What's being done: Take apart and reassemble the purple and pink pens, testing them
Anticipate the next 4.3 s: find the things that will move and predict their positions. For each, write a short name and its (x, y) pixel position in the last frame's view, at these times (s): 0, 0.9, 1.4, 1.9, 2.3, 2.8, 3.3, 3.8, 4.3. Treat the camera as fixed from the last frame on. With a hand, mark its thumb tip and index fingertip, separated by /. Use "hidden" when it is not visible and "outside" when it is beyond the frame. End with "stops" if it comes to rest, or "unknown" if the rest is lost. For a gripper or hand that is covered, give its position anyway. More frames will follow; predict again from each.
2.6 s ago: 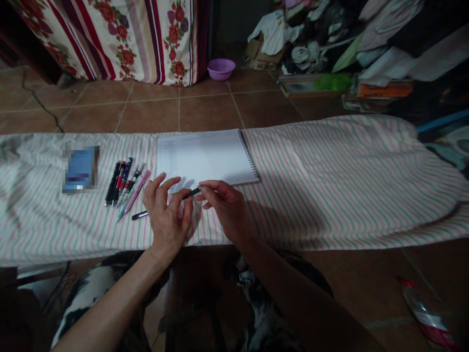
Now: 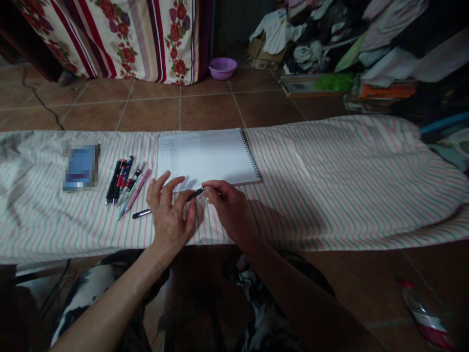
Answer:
black pen grip section: (195, 194) (193, 193) (194, 195) (199, 193) (202, 192) (208, 189) (211, 190) (210, 193) (208, 195)
left hand: (193, 201)/(195, 194) (190, 198)/(193, 193) (194, 199)/(196, 193) (195, 200)/(194, 191) (176, 199)/(180, 195) (183, 208)/(183, 205) stops
right hand: (206, 188)/(202, 186) (199, 194)/(198, 186) (198, 194)/(198, 187) (204, 191)/(202, 186) (207, 189)/(206, 185) (214, 187)/(213, 182) (216, 187)/(213, 179) (212, 194)/(206, 186) (211, 196)/(204, 188)

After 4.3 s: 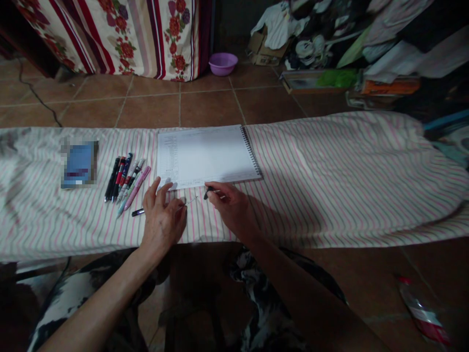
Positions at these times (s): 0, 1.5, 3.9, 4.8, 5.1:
black pen grip section: (208, 193) (230, 197) hidden hidden hidden
thin white ink refill: (188, 202) (189, 203) (179, 205) stops
left hand: (183, 207)/(183, 207) (184, 206)/(183, 206) outside (136, 190)/(164, 187) (129, 188)/(166, 188)
right hand: (210, 194)/(204, 186) (234, 194)/(231, 188) (193, 179)/(186, 171) (195, 188)/(187, 183) (197, 191)/(188, 189)

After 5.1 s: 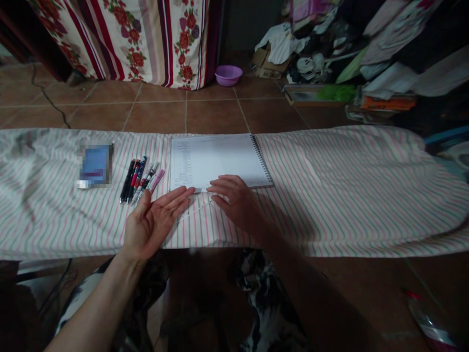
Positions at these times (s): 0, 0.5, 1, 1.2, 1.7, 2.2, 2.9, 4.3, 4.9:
left hand: (154, 190)/(186, 191) (194, 213)/(194, 208) stops
right hand: (214, 195)/(205, 192) (212, 202)/(207, 202) (211, 205)/(207, 205) (211, 205)/(208, 206) (210, 206)/(209, 207) (211, 206)/(209, 207) (210, 205)/(208, 208) (208, 210)/(205, 210) (207, 209)/(206, 211)

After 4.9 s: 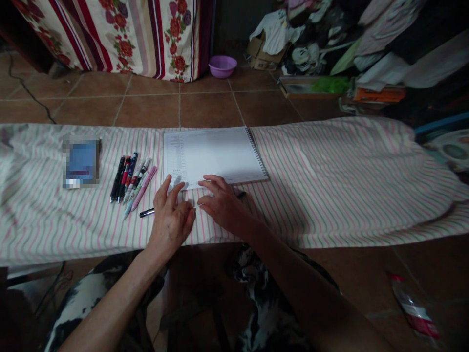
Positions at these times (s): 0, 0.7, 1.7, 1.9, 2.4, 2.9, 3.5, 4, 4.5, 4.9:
left hand: (192, 208)/(192, 207) (193, 209)/(193, 209) (193, 210)/(195, 208) (191, 209)/(193, 206) (181, 207)/(182, 208) (189, 209)/(190, 209) (194, 208)/(194, 210) stops
right hand: (202, 206)/(201, 208) (202, 206)/(200, 208) (200, 205)/(197, 207) (202, 205)/(194, 196) (203, 197)/(202, 199) (199, 201)/(198, 205) (200, 199)/(200, 204) (199, 200)/(198, 204) (198, 199)/(199, 206) (201, 196)/(201, 204)

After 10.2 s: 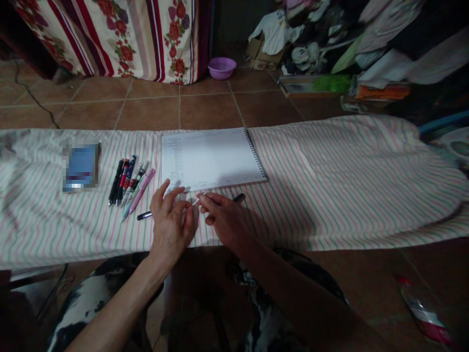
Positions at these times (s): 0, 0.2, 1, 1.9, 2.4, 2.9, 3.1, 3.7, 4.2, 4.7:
left hand: (189, 208)/(191, 210) (188, 208)/(191, 210) (187, 207)/(189, 209) (183, 208)/(185, 207) (195, 211)/(195, 212) (200, 203)/(198, 206) (199, 200)/(196, 206) stops
right hand: (199, 196)/(198, 201) (198, 195)/(199, 202) (205, 194)/(201, 194) (200, 207)/(197, 206) (207, 200)/(204, 199) (204, 202)/(201, 202) stops

